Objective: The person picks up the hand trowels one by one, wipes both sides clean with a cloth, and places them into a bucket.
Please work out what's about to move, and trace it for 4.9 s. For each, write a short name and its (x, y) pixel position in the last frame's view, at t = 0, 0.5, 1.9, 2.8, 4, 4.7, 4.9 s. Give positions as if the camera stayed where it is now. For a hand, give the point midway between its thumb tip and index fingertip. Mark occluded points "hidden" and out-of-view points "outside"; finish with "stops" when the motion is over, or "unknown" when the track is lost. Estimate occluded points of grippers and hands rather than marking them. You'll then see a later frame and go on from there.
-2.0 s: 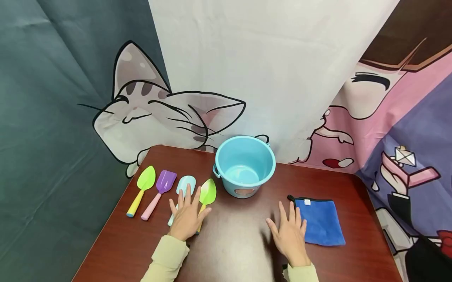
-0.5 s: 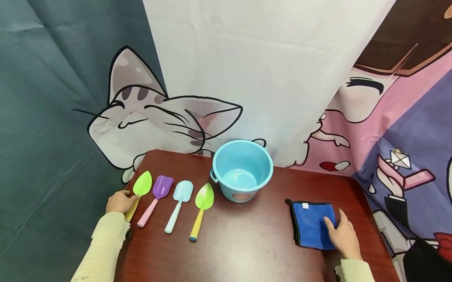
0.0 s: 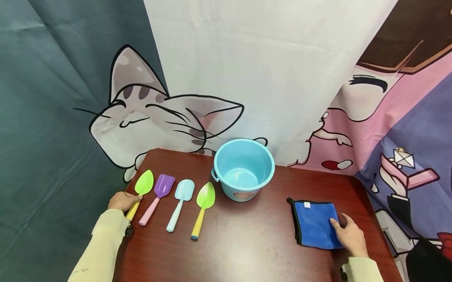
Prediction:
green trowel with yellow handle: (140, 194) (140, 194) (140, 192) (164, 192) (193, 208) (210, 221) (216, 228)
blue cloth with black trim: (316, 224) (317, 225) (318, 222) (320, 219) (307, 223) (287, 224) (283, 222)
left hand: (134, 200) (134, 202) (133, 196) (160, 197) (186, 215) (201, 228) (208, 234)
right hand: (339, 217) (336, 221) (337, 215) (338, 211) (319, 214) (295, 218) (292, 218)

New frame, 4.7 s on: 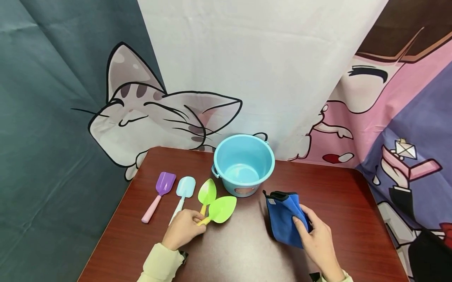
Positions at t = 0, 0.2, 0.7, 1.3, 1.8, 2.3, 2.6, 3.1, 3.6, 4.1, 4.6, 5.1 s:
green trowel with yellow handle: (210, 218) (217, 224) (228, 229) (234, 229) (225, 232) (225, 231) (230, 229) (234, 227) (233, 226) (237, 229) (228, 233) (225, 232)
blue cloth with black trim: (287, 219) (283, 217) (271, 215) (253, 214) (252, 218) (251, 217) (255, 214) (259, 210) (273, 206) (258, 209) (252, 218) (254, 217)
left hand: (202, 225) (209, 230) (220, 237) (226, 237) stops
right hand: (296, 213) (292, 213) (278, 212) (253, 221) (241, 235) (242, 236) (249, 233) (263, 221) (287, 213) (268, 219) (248, 233) (248, 237)

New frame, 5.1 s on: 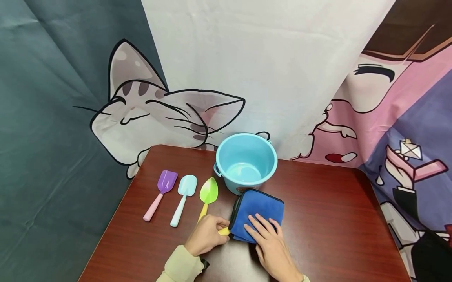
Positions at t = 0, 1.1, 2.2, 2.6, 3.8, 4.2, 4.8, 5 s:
green trowel with yellow handle: (227, 231) (232, 226) (235, 229) (225, 240) (236, 230) (234, 230) (238, 231) (238, 231)
blue cloth with black trim: (256, 216) (277, 210) (255, 217) (249, 223) (256, 216) (261, 216) (262, 213) (257, 215)
left hand: (229, 234) (225, 235) (234, 241) (235, 243) (231, 243) (230, 243) (233, 243) (234, 243)
right hand: (250, 236) (292, 215) (270, 224) (255, 233) (263, 226) (271, 222) (276, 220) (271, 222)

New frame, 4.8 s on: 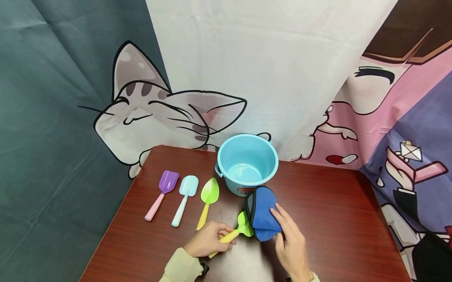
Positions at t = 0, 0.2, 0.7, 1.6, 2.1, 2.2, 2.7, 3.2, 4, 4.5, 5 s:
green trowel with yellow handle: (239, 230) (239, 230) (229, 237) (238, 231) (237, 230) (236, 231) (227, 224) (212, 205) (227, 159) (238, 162) (242, 179)
blue cloth with black trim: (263, 213) (258, 215) (252, 221) (257, 217) (264, 216) (267, 214) (280, 214) (289, 212) (291, 213) (289, 214) (288, 214)
left hand: (234, 243) (236, 243) (232, 245) (234, 244) (233, 242) (233, 242) (223, 232) (207, 212) (218, 167) (230, 164) (237, 174)
right hand: (277, 220) (272, 222) (255, 233) (264, 226) (275, 222) (277, 220) (291, 217) (301, 214) (303, 215) (301, 216) (299, 216)

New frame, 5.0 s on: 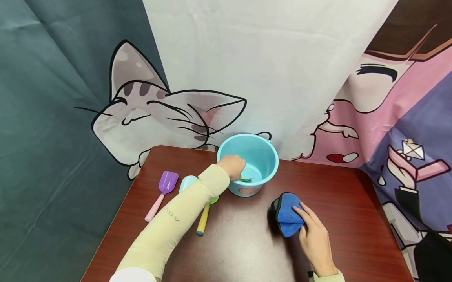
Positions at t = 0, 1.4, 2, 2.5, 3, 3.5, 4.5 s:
left hand: (238, 174) (214, 154) (168, 173) (157, 200) (155, 209) (160, 204) (161, 199)

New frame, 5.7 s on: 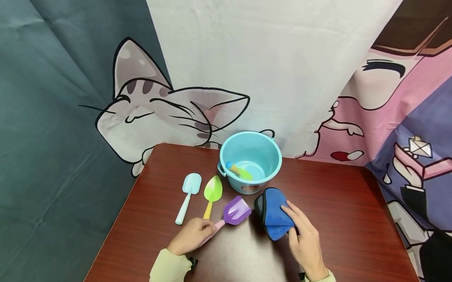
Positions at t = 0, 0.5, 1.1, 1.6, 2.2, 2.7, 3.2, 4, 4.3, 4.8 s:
purple shovel with pink handle: (224, 222) (244, 226) (246, 228) stops
blue cloth with black trim: (273, 213) (264, 216) (258, 222) (266, 218) (278, 212) (267, 214) (257, 223) (260, 218) (262, 216) (275, 211)
left hand: (214, 233) (236, 237) stops
right hand: (289, 217) (278, 223) (262, 234) (270, 228) (291, 219) (279, 226) (260, 234) (267, 227) (271, 223) (287, 217)

